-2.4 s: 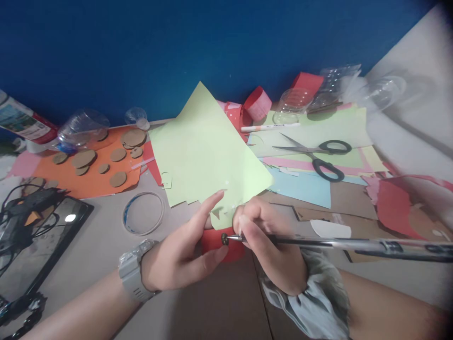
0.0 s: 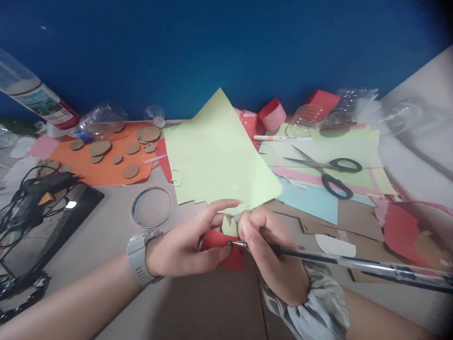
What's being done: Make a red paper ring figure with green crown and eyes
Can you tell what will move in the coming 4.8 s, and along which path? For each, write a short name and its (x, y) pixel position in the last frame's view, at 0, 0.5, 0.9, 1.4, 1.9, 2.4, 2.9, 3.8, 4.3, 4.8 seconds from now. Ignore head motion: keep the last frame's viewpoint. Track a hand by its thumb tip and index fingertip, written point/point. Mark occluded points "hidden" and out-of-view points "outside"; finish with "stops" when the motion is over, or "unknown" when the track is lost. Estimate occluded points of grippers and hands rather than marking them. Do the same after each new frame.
black pen with clear barrel: (338, 263) (342, 260) (352, 263) (352, 266) (340, 265) (338, 281) (339, 272) (333, 272) (332, 270) (331, 268)
left hand: (223, 250)/(243, 203) (224, 250)/(242, 204) (227, 260)/(245, 205) (229, 261)/(244, 207) (231, 259)/(246, 208) (230, 263)/(243, 205) (229, 257)/(241, 204) stops
right hand: (247, 222)/(255, 244) (247, 225)/(257, 248) (246, 223)/(257, 246) (245, 222)/(254, 247) (244, 224)/(254, 247) (253, 232)/(260, 255) (244, 225)/(251, 247) (239, 227)/(249, 248) stops

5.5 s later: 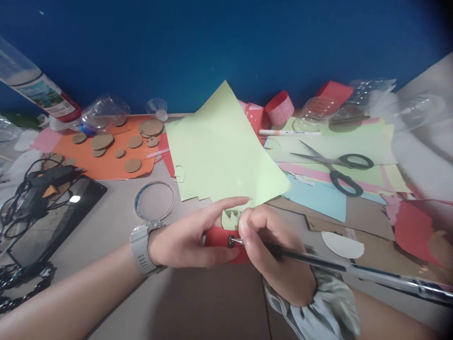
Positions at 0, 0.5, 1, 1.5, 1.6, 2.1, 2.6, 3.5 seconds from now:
black pen with clear barrel: (340, 267) (339, 267) (338, 261) (337, 261) (336, 262) (335, 261) stops
right hand: (241, 224)/(255, 246) (246, 219)/(255, 242) (247, 218)/(255, 243) (248, 216)/(255, 239) (248, 216)/(254, 240) (248, 217)/(255, 240) (244, 219)/(254, 242) (247, 218)/(255, 243)

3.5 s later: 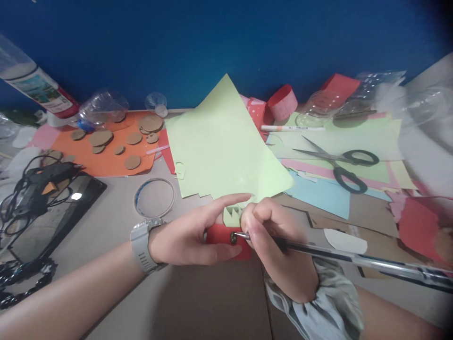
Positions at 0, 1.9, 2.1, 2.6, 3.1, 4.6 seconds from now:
black pen with clear barrel: (340, 257) (361, 259) (358, 260) (356, 259) (352, 257) (338, 255)

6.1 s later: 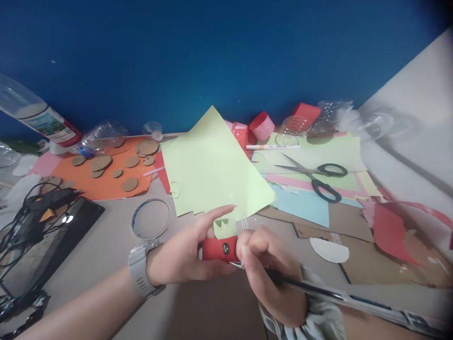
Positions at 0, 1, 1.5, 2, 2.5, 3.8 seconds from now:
black pen with clear barrel: (338, 297) (327, 283) (324, 282) (323, 282) (334, 280) (329, 278)
right hand: (245, 246)/(255, 271) (237, 236)/(246, 256) (235, 238)/(246, 258) (233, 237)/(244, 257) stops

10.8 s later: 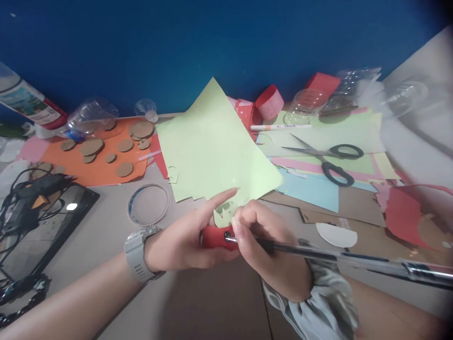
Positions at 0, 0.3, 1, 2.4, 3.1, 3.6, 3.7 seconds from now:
black pen with clear barrel: (335, 257) (337, 268) (349, 257) (346, 242) (345, 236) (348, 238) (347, 231)
right hand: (232, 222)/(251, 244) (232, 223)/(249, 244) (233, 212)/(248, 234) stops

